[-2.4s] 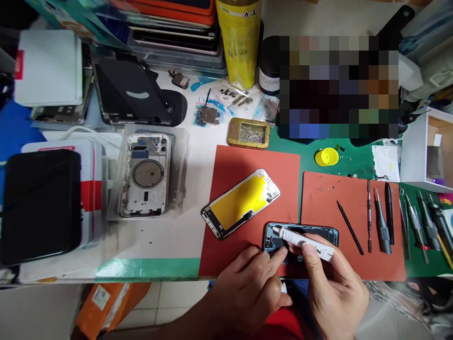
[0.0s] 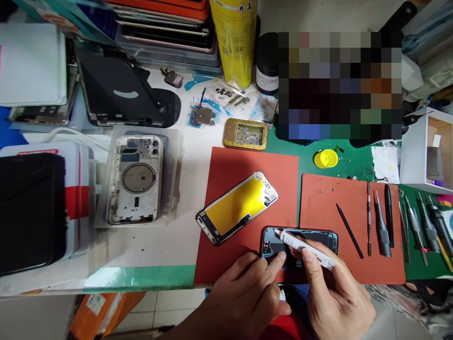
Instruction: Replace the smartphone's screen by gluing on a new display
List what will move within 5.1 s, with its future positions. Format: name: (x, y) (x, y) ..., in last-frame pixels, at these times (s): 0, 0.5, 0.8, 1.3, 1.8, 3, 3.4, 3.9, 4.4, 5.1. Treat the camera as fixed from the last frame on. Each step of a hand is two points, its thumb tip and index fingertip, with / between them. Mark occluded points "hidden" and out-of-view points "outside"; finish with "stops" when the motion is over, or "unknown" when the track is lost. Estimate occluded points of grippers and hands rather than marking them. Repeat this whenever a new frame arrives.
white glue tube: (305, 248) (307, 249) (309, 249) (312, 250) (315, 251) (320, 252) (323, 251) (324, 252) (327, 252) (330, 253)
left hand: (285, 308)/(274, 292) (284, 309)/(274, 293) (284, 305)/(273, 292) (283, 303)/(274, 293) (281, 299)/(273, 293) (281, 294)/(273, 294) stops
right hand: (310, 251)/(305, 247) (311, 250)/(308, 247) (312, 251)/(310, 246) (314, 253)/(314, 246) (317, 253)/(317, 246) (323, 253)/(322, 246) (325, 254)/(324, 247) (327, 254)/(326, 247) (329, 255)/(330, 249) (332, 256)/(333, 249)

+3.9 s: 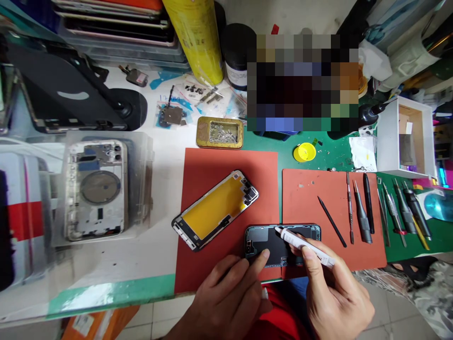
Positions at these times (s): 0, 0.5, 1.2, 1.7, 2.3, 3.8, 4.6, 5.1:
white glue tube: (305, 246) (308, 246) (311, 247) (313, 247) (316, 248) (323, 248) (326, 248) (328, 248)
right hand: (307, 249)/(307, 242) (310, 250)/(310, 243) (313, 250)/(313, 243) (316, 250)/(315, 244) (319, 249)/(319, 243) (328, 249)/(326, 244) (329, 251)/(330, 244) (331, 250)/(331, 244)

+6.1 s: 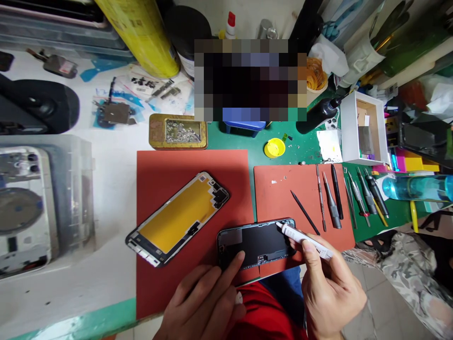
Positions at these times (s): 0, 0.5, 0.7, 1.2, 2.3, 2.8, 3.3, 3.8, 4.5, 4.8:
white glue tube: (305, 241) (307, 240) (308, 240) (309, 241) (313, 241) (315, 239) (317, 239) (318, 239) stops
right hand: (306, 244)/(309, 236) (309, 245)/(311, 237) (309, 245)/(312, 236) (310, 245)/(315, 234) (313, 244)/(318, 236) (316, 244)/(320, 236) (317, 243)/(321, 236) (319, 243)/(323, 236) stops

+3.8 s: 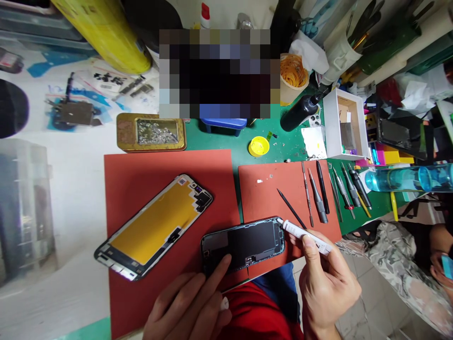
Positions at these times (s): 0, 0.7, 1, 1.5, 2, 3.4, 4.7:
white glue tube: (305, 236) (307, 237) (308, 237) (309, 238) (309, 241) (308, 250) (309, 256)
left hand: (223, 303)/(225, 306) (221, 300)/(222, 301) stops
right hand: (306, 240)/(310, 233) (308, 241)/(312, 233) (309, 240)/(313, 233) (310, 243)/(314, 237) (310, 243)/(312, 240) (309, 252)/(314, 248) (309, 259)/(313, 256)

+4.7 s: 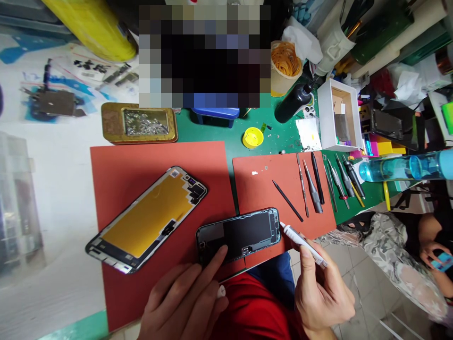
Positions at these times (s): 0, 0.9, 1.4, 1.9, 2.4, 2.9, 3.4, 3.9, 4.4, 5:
white glue tube: (304, 245) (304, 249) (305, 251) (305, 253) (306, 255) (306, 258) (307, 261) (307, 263) (307, 265) (306, 268)
right hand: (304, 248)/(308, 244) (303, 253)/(309, 248) (304, 254)/(309, 248) (305, 257)/(310, 251) (304, 258)/(310, 252) (305, 261)/(313, 254) (305, 265)/(313, 257) (306, 266)/(312, 259) (305, 267)/(310, 263) (306, 272)/(310, 267)

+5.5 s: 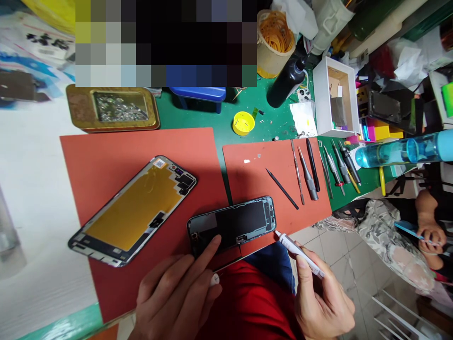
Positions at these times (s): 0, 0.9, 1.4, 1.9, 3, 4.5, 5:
white glue tube: (300, 255) (301, 251) (317, 253) (340, 283) (307, 289) (310, 291) (309, 287)
small white glue cap: (214, 280) (214, 279) (213, 280) outside (348, 282) (344, 291) (338, 292)
left hand: (212, 274)/(215, 278) (215, 277)/(213, 276) (213, 281)/(211, 279) outside (297, 304)/(321, 293) (301, 304)/(315, 291) (302, 303)/(310, 290)
right hand: (300, 258)/(303, 253) (300, 255)/(304, 250) (315, 258)/(321, 251) (334, 288)/(324, 273) (353, 287)/(339, 272) (352, 293)/(336, 285) (349, 294)/(338, 286)

